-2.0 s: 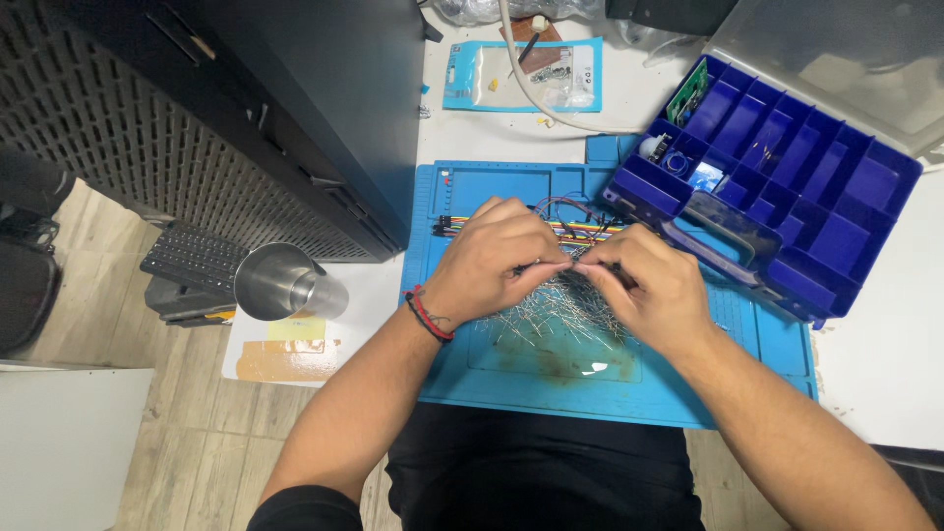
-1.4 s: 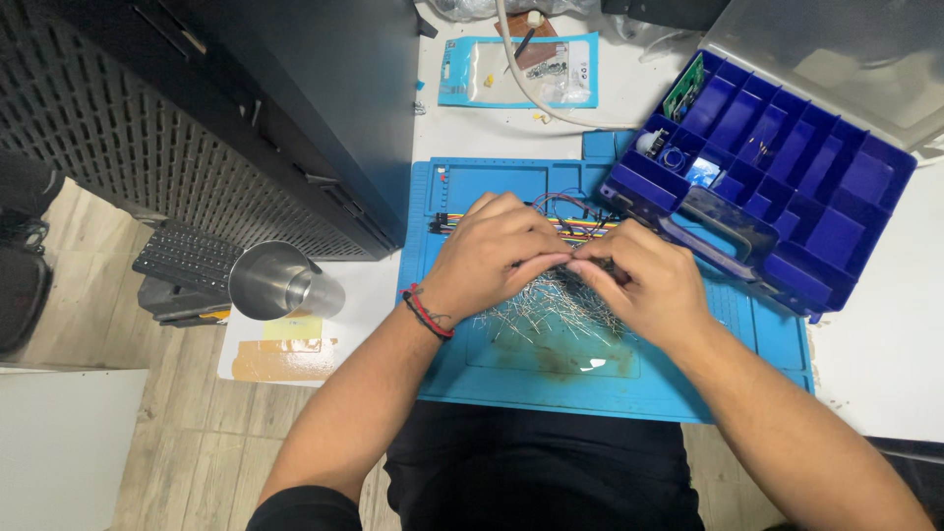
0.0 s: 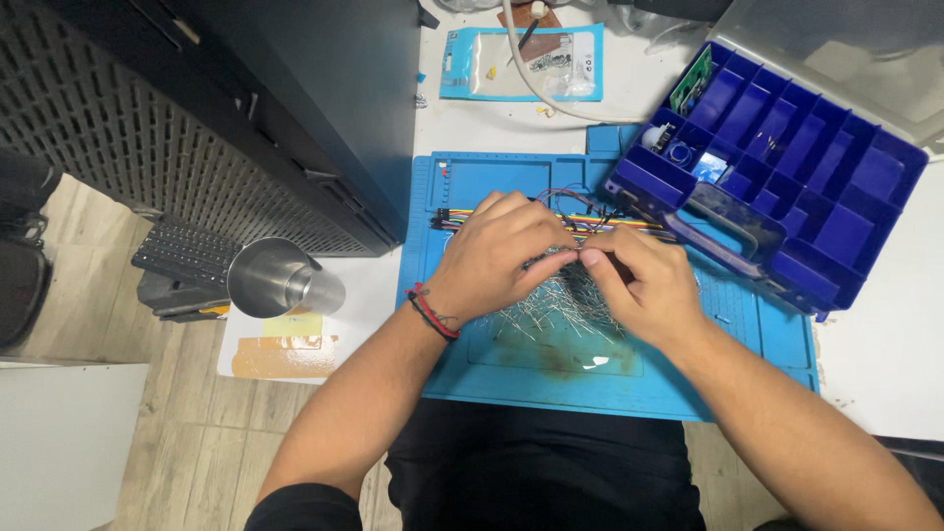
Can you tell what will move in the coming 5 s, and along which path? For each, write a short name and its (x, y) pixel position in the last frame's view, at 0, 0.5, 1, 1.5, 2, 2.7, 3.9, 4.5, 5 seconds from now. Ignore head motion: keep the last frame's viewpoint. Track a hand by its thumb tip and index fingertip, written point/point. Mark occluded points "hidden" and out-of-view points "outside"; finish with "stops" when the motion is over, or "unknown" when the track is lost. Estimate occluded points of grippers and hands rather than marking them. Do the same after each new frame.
right hand: (589, 250)/(578, 247) (583, 258)/(585, 255) (586, 253)/(587, 254) (599, 251)/(603, 251) (538, 526)/(571, 471) (586, 395)/(616, 372) (575, 239)/(574, 235) stops

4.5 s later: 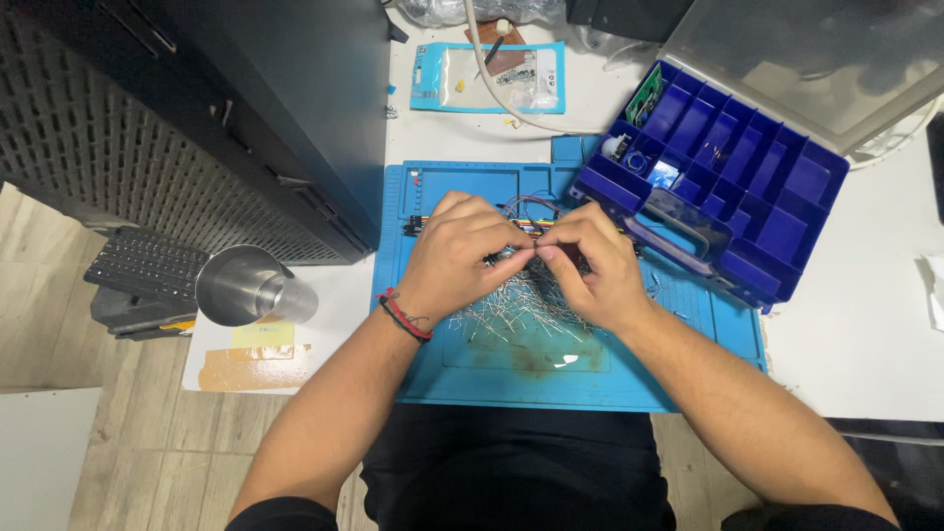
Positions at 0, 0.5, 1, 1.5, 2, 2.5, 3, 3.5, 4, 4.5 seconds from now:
small resistor with thin wire leads: (535, 246) (534, 248) (710, 156) hidden hidden hidden hidden hidden hidden hidden
left hand: (531, 247)/(529, 244) (532, 250)/(526, 248) (536, 248)/(523, 247) (537, 253)/(526, 249) (494, 224)/(506, 225) (521, 280)/(521, 265) (535, 256)/(537, 252) (537, 258)/(535, 255) (544, 262)/(542, 262) (547, 258)/(553, 253)
right hand: (542, 243)/(540, 241) (540, 248)/(540, 244) (731, 145)/(754, 149) (784, 117)/(803, 77) (530, 304)/(533, 270) (535, 282)/(541, 277) (546, 254)/(545, 243) (548, 252)/(549, 244) (561, 253)/(559, 254) (558, 254)/(561, 243)

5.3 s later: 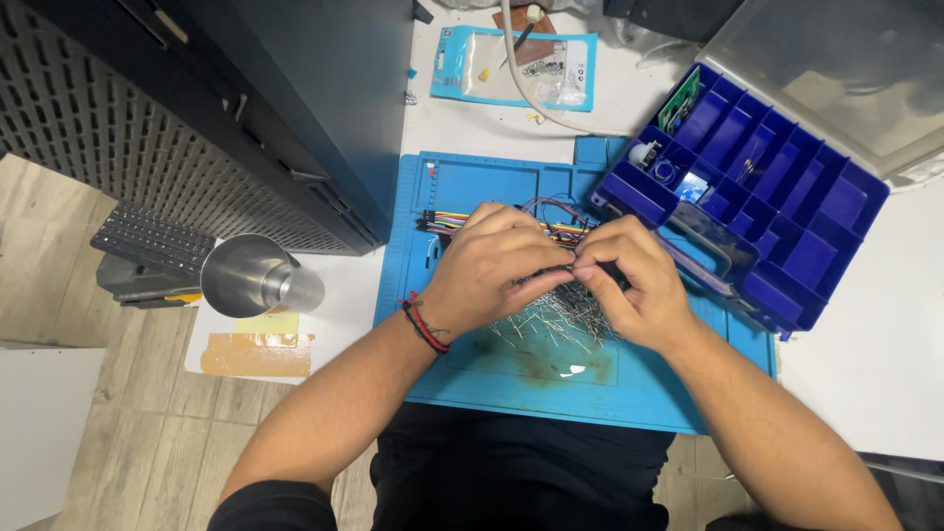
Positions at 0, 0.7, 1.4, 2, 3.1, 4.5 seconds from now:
left hand: (569, 273)/(570, 262) (563, 266)/(564, 263) (556, 253)/(558, 249) (559, 257)/(563, 254) stops
right hand: (577, 266)/(577, 263) (592, 272)/(600, 252) (723, 203)/(653, 263) (724, 209)/(656, 264) (731, 233)/(653, 285) (753, 251)/(622, 203)

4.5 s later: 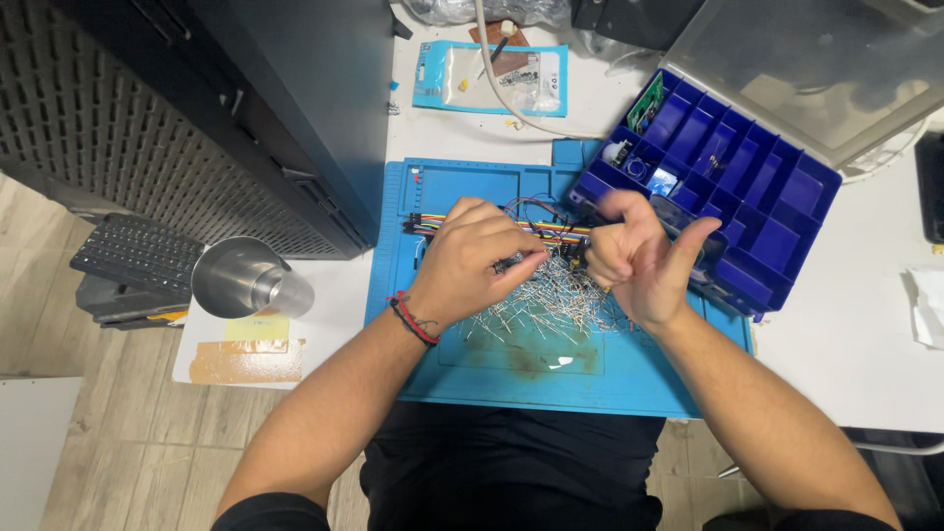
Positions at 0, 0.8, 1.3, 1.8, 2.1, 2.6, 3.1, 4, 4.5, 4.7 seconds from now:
right hand: (718, 231)/(597, 195) (615, 226)/(646, 262) (650, 221)/(634, 262) (735, 281)/(671, 150) (735, 233)/(670, 138) (735, 229)/(666, 140) (732, 227)/(660, 140) stops

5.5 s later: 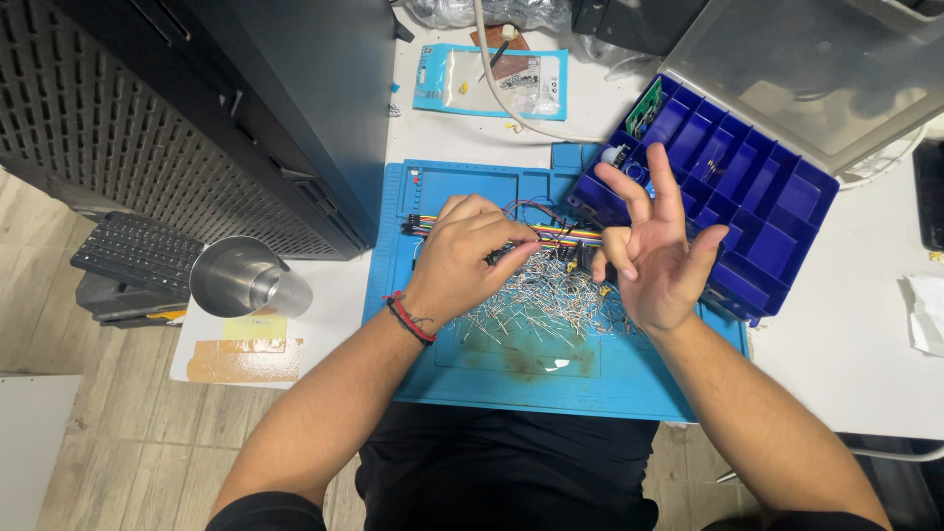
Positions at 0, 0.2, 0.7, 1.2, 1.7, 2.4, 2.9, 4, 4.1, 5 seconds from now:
small resistor with thin wire leads: (540, 240) (540, 241) (540, 241) (547, 252) (549, 261) (554, 261) stops
left hand: (531, 243)/(534, 239) (531, 242)/(534, 238) (530, 242)/(533, 238) (537, 254)/(540, 249) (543, 261)/(541, 252) (540, 258)/(542, 255) (549, 272)/(552, 263) (551, 270)/(559, 263) stops
right hand: (727, 231)/(654, 147) (726, 230)/(653, 148) (725, 229)/(647, 148) (552, 272)/(548, 243) (552, 263)/(553, 258) (556, 260)/(565, 256) (554, 262)/(563, 261) (555, 268)/(568, 267) (556, 268)/(568, 269) (559, 265)/(566, 261)

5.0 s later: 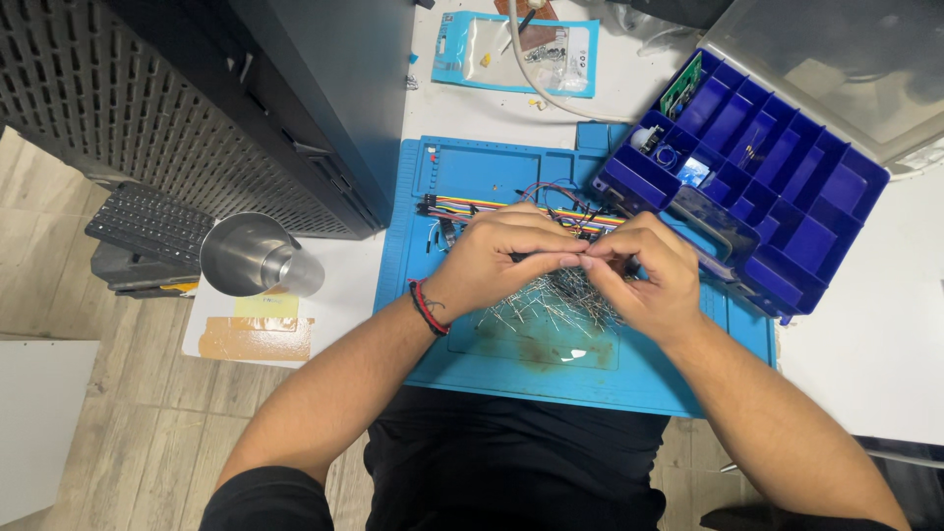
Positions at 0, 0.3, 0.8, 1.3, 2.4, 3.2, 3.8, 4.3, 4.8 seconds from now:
left hand: (576, 257)/(586, 247) (575, 255)/(584, 251) (570, 243)/(579, 236) (573, 250)/(580, 245) (514, 202)/(533, 182) (529, 227)/(552, 211) (556, 242)/(563, 233) (560, 233)/(557, 233) (561, 233)/(572, 227)
right hand: (583, 253)/(591, 250) (585, 247)/(590, 244) (597, 240)/(605, 239) (598, 240)/(592, 241) (612, 237)/(613, 208) (547, 260)/(549, 256) (557, 244)/(561, 236) (562, 241)/(576, 229) (574, 233)/(580, 229)

